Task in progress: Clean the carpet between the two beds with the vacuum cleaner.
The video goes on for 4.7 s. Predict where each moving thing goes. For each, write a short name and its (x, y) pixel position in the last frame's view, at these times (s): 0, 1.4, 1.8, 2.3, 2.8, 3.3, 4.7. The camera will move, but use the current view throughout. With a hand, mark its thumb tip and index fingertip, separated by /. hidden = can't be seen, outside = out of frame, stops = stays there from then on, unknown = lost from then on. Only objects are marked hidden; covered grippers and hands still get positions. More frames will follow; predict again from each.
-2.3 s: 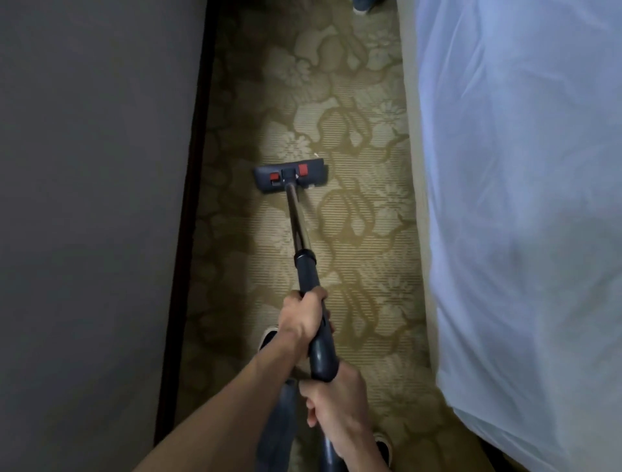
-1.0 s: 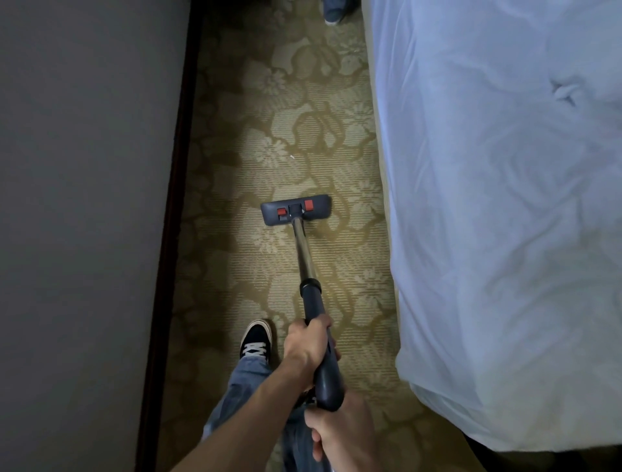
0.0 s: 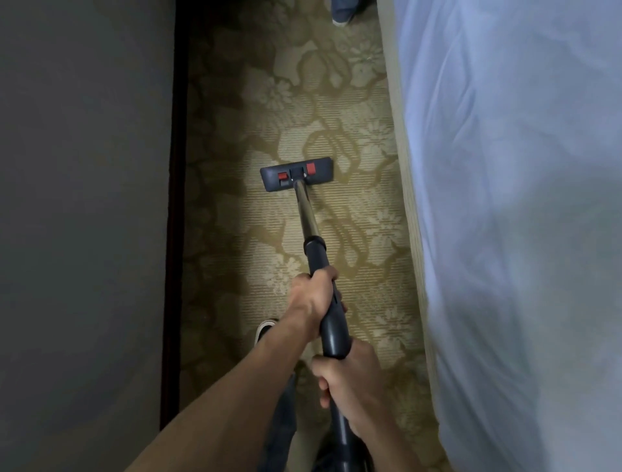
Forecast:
vacuum wand with floor nozzle: (314, 246) (262, 143) (296, 227) (339, 336) (343, 401) (330, 432) outside
left hand: (337, 277)/(334, 285) (285, 177)/(283, 186) (318, 258)/(313, 262) (361, 364)/(357, 369) (364, 431)/(357, 432) (354, 451)/(347, 452) outside
right hand: (316, 372)/(322, 368) (247, 241)/(252, 235) (280, 340)/(284, 336) outside/(340, 469) outside outside outside

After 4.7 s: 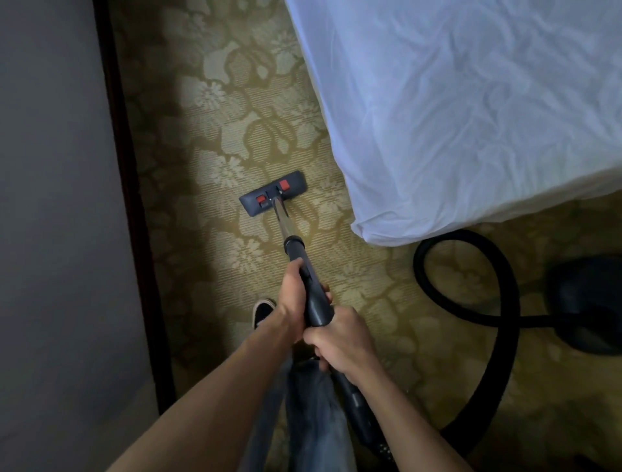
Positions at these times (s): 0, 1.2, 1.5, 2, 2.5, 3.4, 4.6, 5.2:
vacuum wand with floor nozzle: (294, 248) (243, 174) (286, 172) (348, 220) (439, 323) (611, 351) outside outside
gray vacuum canister with red handle: (588, 304) (588, 304) (588, 304) (588, 304) (588, 304) (588, 304) outside outside
left hand: (308, 261)/(320, 280) (269, 183)/(281, 204) (325, 192)/(320, 201) (392, 240)/(389, 245) (486, 332)/(471, 332) outside outside outside
right hand: (310, 340)/(311, 338) (266, 252)/(265, 250) (324, 244)/(321, 244) (409, 293)/(403, 292) (536, 407)/(522, 398) outside outside outside

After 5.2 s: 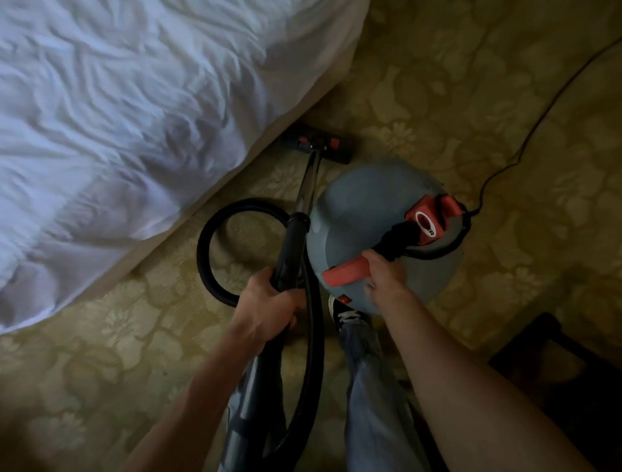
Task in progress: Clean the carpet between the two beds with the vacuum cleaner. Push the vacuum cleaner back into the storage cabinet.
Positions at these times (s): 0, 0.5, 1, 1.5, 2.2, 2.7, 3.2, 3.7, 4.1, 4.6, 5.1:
vacuum wand with floor nozzle: (298, 225) (312, 190) (406, 127) (562, 10) outside outside outside outside outside outside outside
gray vacuum canister with red handle: (385, 236) (389, 242) (420, 225) (478, 177) (571, 85) (615, 32) outside outside outside outside outside
left hand: (302, 299)/(292, 286) (280, 268)/(275, 258) (370, 193)/(362, 190) (521, 84)/(517, 79) outside outside outside outside outside outside outside
right hand: (361, 251)/(369, 256) (359, 250)/(369, 248) (420, 216)/(433, 212) (525, 141)/(532, 142) outside outside outside outside outside outside outside

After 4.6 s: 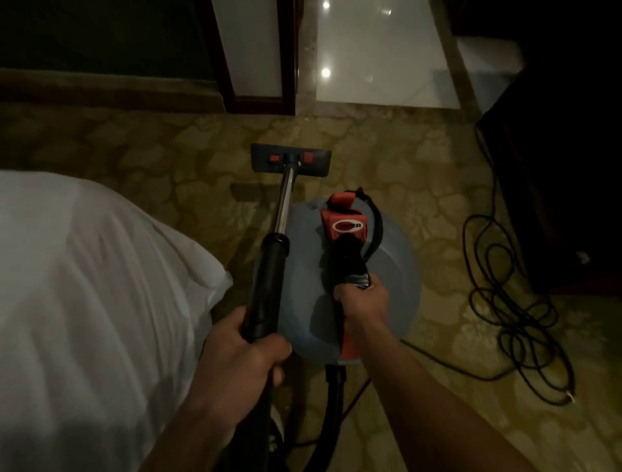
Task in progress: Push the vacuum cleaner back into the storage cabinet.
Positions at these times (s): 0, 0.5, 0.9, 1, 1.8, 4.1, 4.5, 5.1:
vacuum wand with floor nozzle: (275, 244) (277, 114) (274, 109) (278, 109) (351, 94) outside outside outside
gray vacuum canister with red handle: (348, 279) (323, 188) (328, 182) (332, 181) (396, 181) (430, 49) (443, 44) (475, 12)
left hand: (286, 344)/(280, 335) (276, 183)/(276, 172) (291, 167)/(282, 162) (291, 176)/(288, 160) (365, 144)/(353, 146) outside unknown
right hand: (337, 293)/(347, 277) (314, 197)/(325, 194) (313, 194)/(318, 195) (318, 195)/(322, 194) (403, 197)/(409, 196) (422, 47)/(426, 59) (436, 43)/(441, 52) (474, 11)/(480, 17)

